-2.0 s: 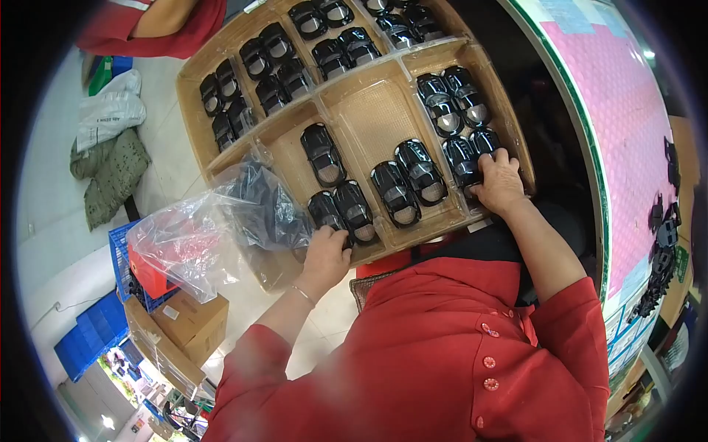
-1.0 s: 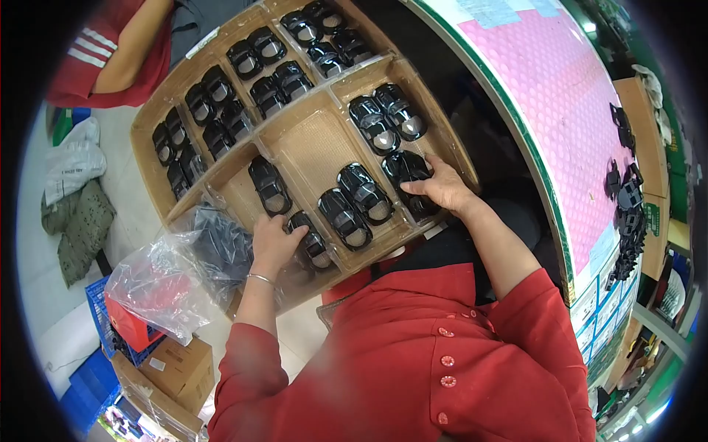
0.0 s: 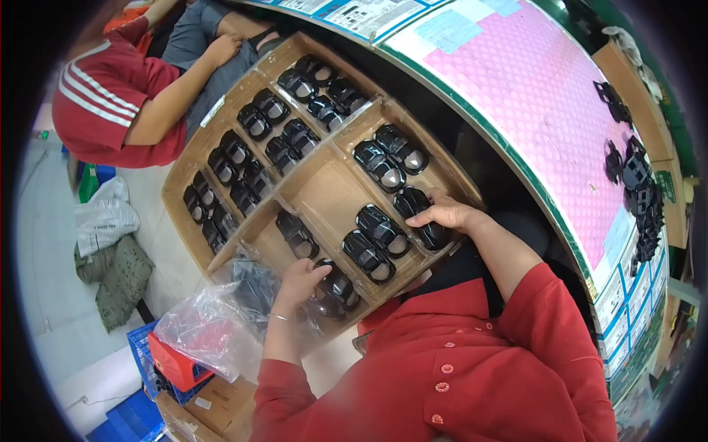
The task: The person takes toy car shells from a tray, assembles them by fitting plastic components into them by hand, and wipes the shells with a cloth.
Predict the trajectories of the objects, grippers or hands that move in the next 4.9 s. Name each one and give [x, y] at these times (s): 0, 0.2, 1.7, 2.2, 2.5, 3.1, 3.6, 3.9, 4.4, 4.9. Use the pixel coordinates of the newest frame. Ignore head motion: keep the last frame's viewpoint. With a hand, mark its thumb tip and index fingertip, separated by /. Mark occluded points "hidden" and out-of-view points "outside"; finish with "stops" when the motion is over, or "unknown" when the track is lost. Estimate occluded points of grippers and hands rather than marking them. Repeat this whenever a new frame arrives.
black toy car shell: [319, 301] [311, 303] [602, 233] [597, 206] [604, 206] [596, 191] [599, 192] [594, 187] [602, 164] [595, 213]
black toy car shell: [337, 284] [330, 279] [615, 238] stops
black toy car shell: [416, 217] [421, 217] [617, 273] stops
black toy car shell: [427, 213] [434, 213] [629, 300] [625, 309] stops
black plastic seat insert: hidden hidden hidden hidden hidden hidden hidden [639, 220] [661, 248] [647, 284]
left hand: [327, 268]/[312, 278] [315, 263]/[303, 273] [628, 231]/[632, 214] [606, 220]/[617, 188] [623, 209]/[618, 190] [608, 168]/[609, 199] [609, 167]/[613, 201] [600, 161]/[608, 193] [602, 160]/[606, 171] [614, 198]/[614, 208]
right hand: [409, 223]/[424, 200] [414, 223]/[426, 196] [631, 305]/[642, 308] [630, 274]/[627, 274] [634, 281]/[637, 280] [630, 215]/[640, 203] [636, 213]/[643, 211] [643, 227]/[646, 217] [657, 263]/[664, 252] [645, 301]/[643, 295]

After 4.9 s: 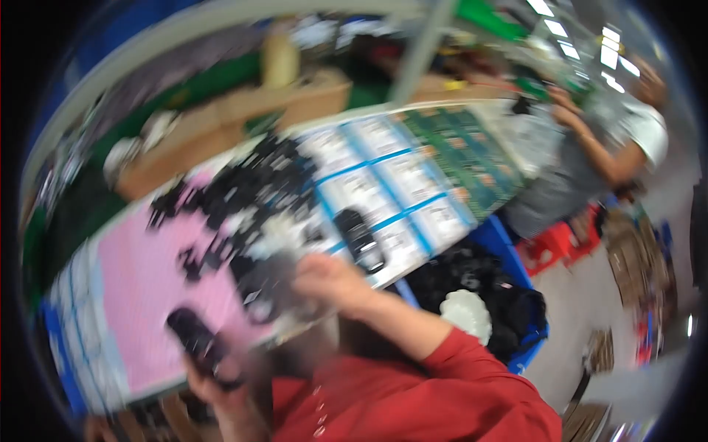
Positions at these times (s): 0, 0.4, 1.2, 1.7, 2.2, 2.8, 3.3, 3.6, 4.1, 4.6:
black toy car shell: [205, 347] [225, 424] [231, 422] [220, 399] [215, 339] [220, 327] [229, 327] [232, 328] [228, 330] [237, 336]
black plastic seat insert: [277, 282] [278, 340] [306, 370] [278, 367] [249, 314] [230, 337] [243, 333] [245, 340] [241, 341] [246, 348]
left hand: [179, 355]/[198, 329] [207, 436]/[235, 414] [220, 426]/[235, 415] [205, 416]/[225, 380] [189, 348]/[218, 319] [193, 332]/[227, 308] [199, 334]/[232, 307] [201, 334]/[233, 308] [205, 336]/[231, 309] [245, 343]/[233, 318]
right hand: [297, 286]/[296, 279] [292, 338]/[295, 326] [321, 369]/[320, 362] [293, 361]/[292, 353] [271, 324]/[268, 312] [257, 344]/[248, 334] [258, 334]/[254, 327] [261, 337]/[257, 334] [262, 343]/[253, 337] [268, 348]/[254, 342]

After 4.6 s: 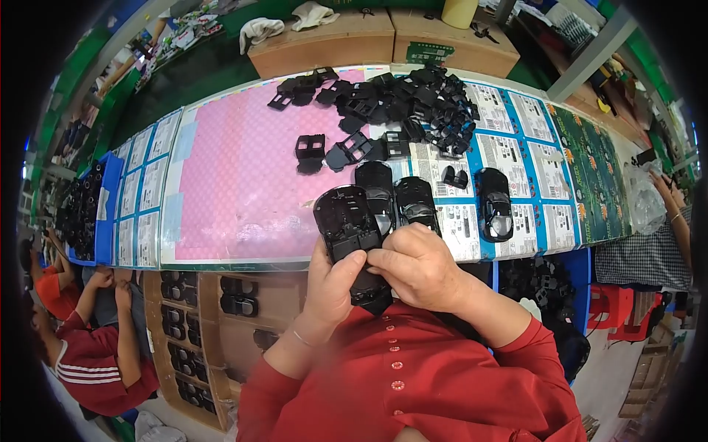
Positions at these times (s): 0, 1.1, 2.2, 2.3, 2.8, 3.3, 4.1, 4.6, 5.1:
black toy car shell: [352, 243] [338, 250] [364, 265] [365, 267] [352, 260] [329, 239] [179, 199] [172, 207] [172, 207]
black toy car shell: [375, 193] [375, 193] [375, 193] [375, 193] [375, 193] [375, 193] [375, 193] [369, 188] [359, 199]
black plastic seat insert: [357, 260] [343, 266] [363, 280] [364, 283] [354, 276] [258, 241] [180, 208] [174, 214] [174, 214]
small black plastic dashboard piece: [455, 177] [454, 177] [366, 234] [365, 241] [354, 233] [324, 222] hidden hidden hidden
left hand: [359, 254]/[355, 223] [341, 247]/[342, 231] [363, 285]/[369, 240] [361, 286]/[370, 239] [346, 285]/[358, 236] [326, 239]/[328, 218] [177, 193]/[167, 190] [392, 219]/[379, 185] [365, 224]/[352, 188]
right hand: [381, 270]/[373, 257] [453, 191]/[454, 178] [413, 259]/[381, 246] [407, 270]/[368, 267] [413, 268]/[361, 242] [370, 276]/[342, 245] [474, 207]/[472, 184] [369, 150]/[351, 136] [370, 154]/[355, 140]

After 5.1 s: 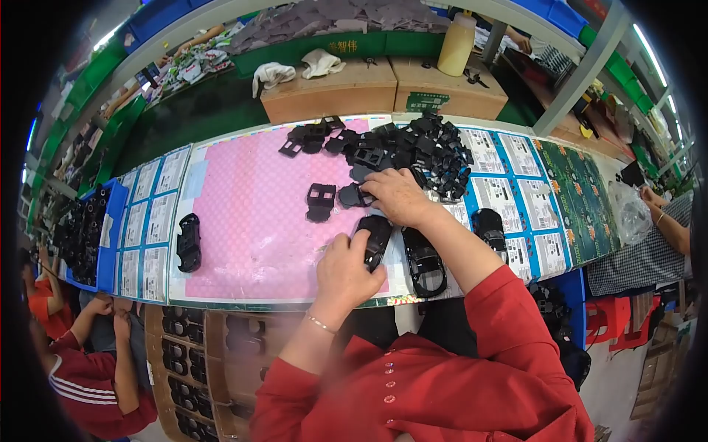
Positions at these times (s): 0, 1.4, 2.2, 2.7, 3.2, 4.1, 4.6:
black toy car shell: [371, 243] [288, 325] [330, 311] [317, 299] [342, 296] [362, 294] [355, 292]
black plastic seat insert: [357, 196] [368, 308] [387, 296] [413, 303] [418, 296] [363, 288] [363, 293]
left hand: [377, 266]/[365, 234] [276, 357]/[319, 292] [322, 326]/[366, 301] [305, 302]/[338, 293] [320, 286]/[357, 281] [331, 279]/[365, 268] [330, 277]/[364, 267]
right hand: [378, 201]/[364, 188] [386, 321]/[380, 315] [403, 305]/[401, 304] [426, 293]/[425, 292] [417, 297]/[412, 292] [375, 297]/[368, 288] [379, 303]/[372, 291]

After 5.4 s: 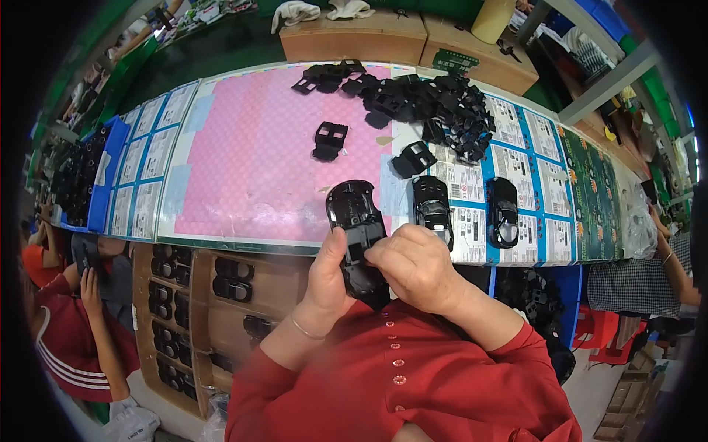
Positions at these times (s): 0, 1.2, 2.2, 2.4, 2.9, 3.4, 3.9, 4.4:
black toy car shell: [358, 238] [360, 242] [357, 243] [350, 245] [324, 247] [335, 245] [360, 242] [330, 244]
black plastic seat insert: [363, 252] [369, 255] [363, 257] [356, 259] [329, 263] [343, 260] [368, 260] [337, 260]
small black plastic dashboard piece: hidden hidden hidden hidden [461, 139] [462, 144] [400, 205] [377, 210]
left hand: [329, 225]/[365, 214] [369, 250]/[357, 217] [362, 257]/[350, 219] [355, 257]/[345, 219] [332, 259]/[325, 229] [345, 257]/[338, 227] [369, 252]/[362, 223] [337, 251]/[331, 222]
right hand: [381, 262]/[374, 254] [385, 268]/[380, 258] [387, 268]/[376, 259] [386, 264]/[373, 251] [471, 150]/[463, 128] [451, 158]/[456, 127] [392, 233]/[386, 187] [385, 229]/[362, 208]

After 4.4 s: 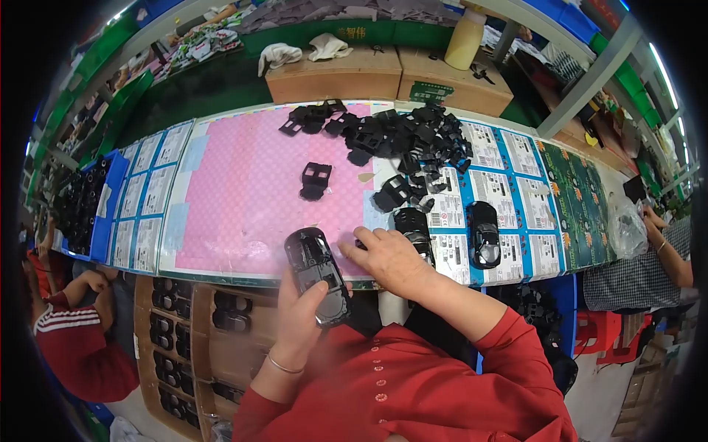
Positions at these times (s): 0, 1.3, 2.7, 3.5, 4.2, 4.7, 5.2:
black toy car shell: [317, 276] [315, 276] [184, 224] stops
black toy car shell: [414, 234] [414, 234] [414, 234] [414, 234] [342, 247] [356, 254] [355, 249]
black plastic seat insert: [323, 291] [317, 293] hidden [185, 231] stops
small black plastic dashboard piece: [361, 243] [304, 262] hidden hidden hidden hidden hidden
black plastic seat insert: [315, 180] [315, 180] [312, 176] [472, 233] [415, 272] [410, 247] [362, 264]
left hand: [324, 282]/[317, 257] [318, 290]/[306, 256] [203, 207]/[196, 198] [431, 270]/[430, 242] [326, 224]/[347, 218] [322, 241]/[367, 237] [324, 239]/[362, 234]
right hand: [369, 260]/[346, 242] [319, 290]/[306, 270] [318, 183]/[328, 179] [471, 247]/[465, 240] [416, 278]/[428, 278] [420, 261]/[427, 259] [374, 273]/[380, 267]

